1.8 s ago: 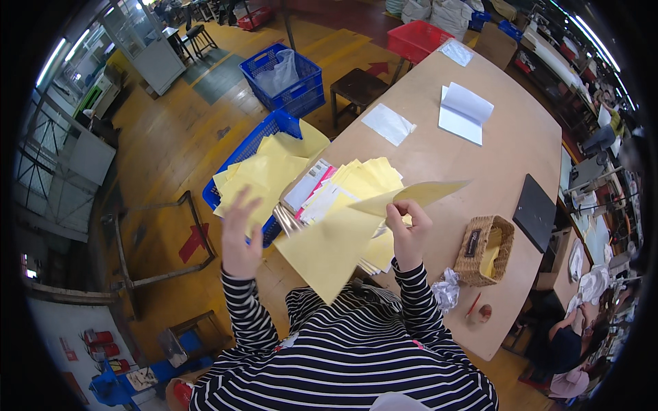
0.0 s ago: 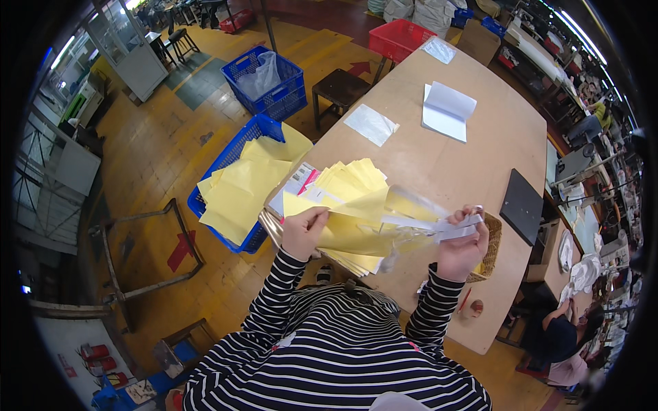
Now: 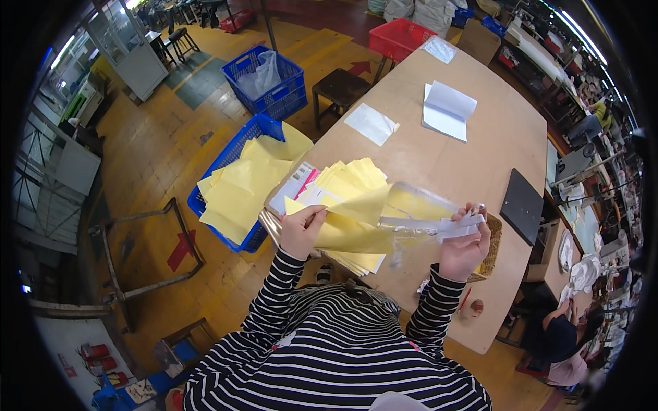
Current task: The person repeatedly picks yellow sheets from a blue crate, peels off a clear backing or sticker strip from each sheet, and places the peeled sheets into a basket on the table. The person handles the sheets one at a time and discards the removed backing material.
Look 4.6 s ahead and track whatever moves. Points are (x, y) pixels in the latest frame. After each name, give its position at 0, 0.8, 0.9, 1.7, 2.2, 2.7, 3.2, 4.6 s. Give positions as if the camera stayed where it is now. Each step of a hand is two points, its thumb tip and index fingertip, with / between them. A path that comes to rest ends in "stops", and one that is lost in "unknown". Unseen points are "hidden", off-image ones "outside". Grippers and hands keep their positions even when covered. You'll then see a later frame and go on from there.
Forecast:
yellow backing sheet: (350, 224) (352, 212) (360, 216) (367, 238) (330, 207) (325, 203) (322, 192) (410, 246)
white sticker border strip: (432, 224) (386, 202) (389, 199) (377, 223) (438, 203) (470, 230) (484, 238) (410, 224)
left hand: (329, 215)/(329, 211) (338, 228)/(337, 224) (345, 239)/(345, 232) (353, 229)/(355, 217) (262, 196)/(276, 190) (238, 196)/(252, 190) (237, 195)/(247, 185) (350, 231)/(354, 192)
right hand: (480, 219)/(477, 206) (378, 216)/(407, 176) (373, 211)/(384, 179) (370, 224)/(367, 216) (486, 217)/(490, 212) (519, 249)/(526, 244) (531, 259)/(541, 249) (365, 226)/(370, 220)

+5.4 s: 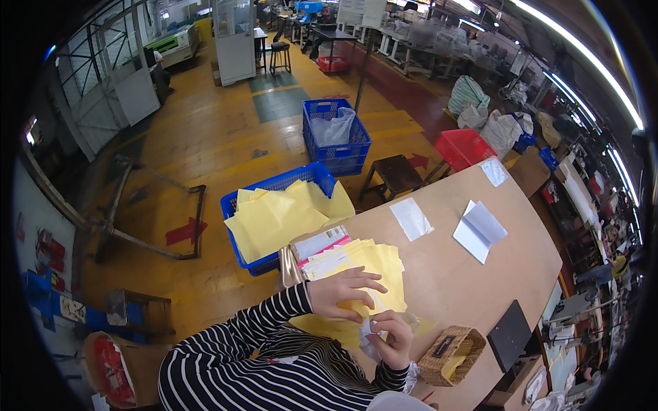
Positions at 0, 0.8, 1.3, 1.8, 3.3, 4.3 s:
yellow backing sheet: (355, 327) (374, 304) (366, 240) (336, 244) (339, 271) (286, 232)
white sticker border strip: (374, 334) (391, 306) (403, 295) (422, 322) (375, 317) (430, 346)
left hand: (360, 321)/(371, 306) (351, 259)/(351, 266) (296, 213)/(307, 211) (277, 213)/(294, 211) (316, 261)/(328, 263) (247, 226)/(256, 220)
right hand: (368, 335)/(373, 328) (393, 319)/(401, 305) (407, 330)/(416, 319) (421, 339)/(429, 327) (369, 317)/(376, 294) (443, 364)/(451, 357)

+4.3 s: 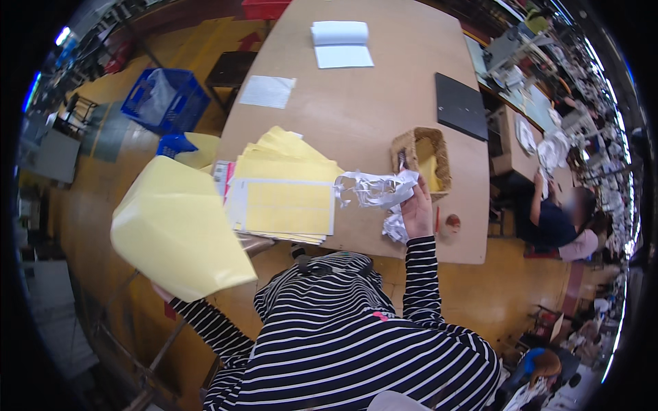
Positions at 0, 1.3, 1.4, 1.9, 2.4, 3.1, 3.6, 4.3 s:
yellow backing sheet: (180, 228) (136, 297) (131, 307) (107, 278) (161, 215) (163, 208) stops
white sticker border strip: (380, 189) (391, 213) (391, 209) (382, 211) stops
left hand: (156, 264)/(157, 250) (153, 298)/(153, 282) (154, 299)/(155, 285) (151, 269)/(153, 266) (165, 211)/(168, 213) (221, 246)/(219, 246) (223, 229)/(216, 216) (252, 197)/(252, 177)
right hand: (415, 188)/(416, 175) (404, 228)/(404, 225) (406, 224)/(406, 220) (393, 201)/(395, 196) (414, 229)/(416, 221) (411, 230)/(417, 221) (288, 226)/(282, 212) (293, 229)/(293, 219)

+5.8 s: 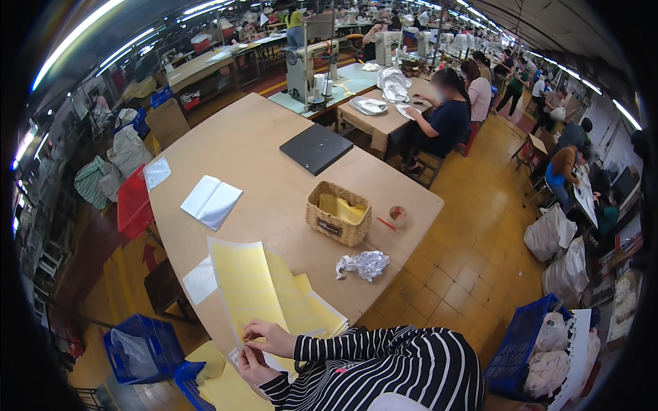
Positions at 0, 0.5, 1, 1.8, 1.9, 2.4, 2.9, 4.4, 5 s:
yellow backing sheet: (262, 293) (248, 300) (258, 303) (274, 309) (271, 309) (266, 304) (244, 307) (227, 325) (230, 340)
white sticker border strip: (221, 298) (233, 312) (243, 310) (250, 320) (248, 319) (254, 326) (259, 317) (243, 318) (282, 292)
left hand: (244, 347)/(247, 344) (255, 348)/(257, 345) (262, 347)/(264, 342) (269, 345)/(262, 337) (269, 345)/(262, 337) (261, 342)/(255, 337) (240, 346)/(240, 346) (236, 349)/(234, 340) (219, 368)/(216, 361)
right hand: (249, 344)/(249, 341) (258, 346)/(258, 340) (261, 347)/(261, 341) (267, 340)/(269, 339) (268, 338)/(270, 337) (261, 340)/(258, 334) (261, 316)/(260, 312) (249, 320)/(243, 319) (285, 272)/(283, 282)

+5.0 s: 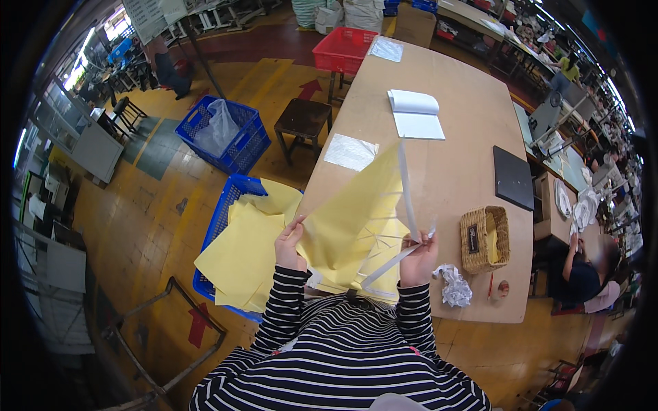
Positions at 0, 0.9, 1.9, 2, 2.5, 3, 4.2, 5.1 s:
yellow backing sheet: (355, 226) (328, 206) (322, 205) (331, 200) (352, 255) (380, 258) (367, 243) (380, 246)
white sticker border strip: (411, 238) (440, 246) (389, 192) (389, 197) (375, 256) (417, 249) (423, 255) (481, 251)
left hand: (300, 224)/(305, 217) (244, 226)/(248, 219) (259, 232)/(258, 222) (262, 227)/(254, 213) (355, 239)/(361, 221) (364, 257)/(369, 222) (346, 247)/(347, 245) (287, 238)/(286, 236)
right hand: (437, 233)/(429, 238) (494, 241)/(486, 239) (383, 185)/(387, 182) (382, 195)/(384, 194) (368, 248)/(375, 249) (436, 224)/(432, 225) (454, 231)/(451, 228) (515, 245)/(513, 242)

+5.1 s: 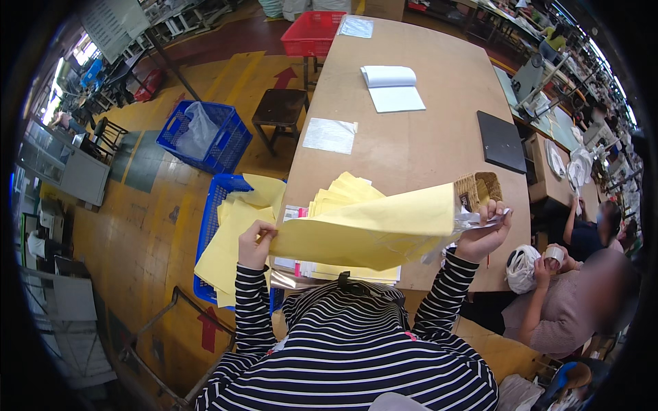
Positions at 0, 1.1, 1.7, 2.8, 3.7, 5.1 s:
yellow backing sheet: (365, 228) (342, 203) (341, 223) (328, 211) (323, 219) (352, 232)
white sticker border strip: (473, 221) (354, 214) (434, 213) (396, 209) (403, 205) (405, 222)
left hand: (272, 232)/(271, 230) (330, 243)/(329, 216) (288, 239)/(296, 229) (288, 223)/(293, 219) (274, 217)/(282, 212) (278, 235)/(300, 230)
right hand: (509, 212)/(506, 209) (355, 228)/(355, 232) (478, 212)/(475, 208) (404, 212)/(416, 184) (447, 196)/(447, 190) (363, 216)/(366, 213)

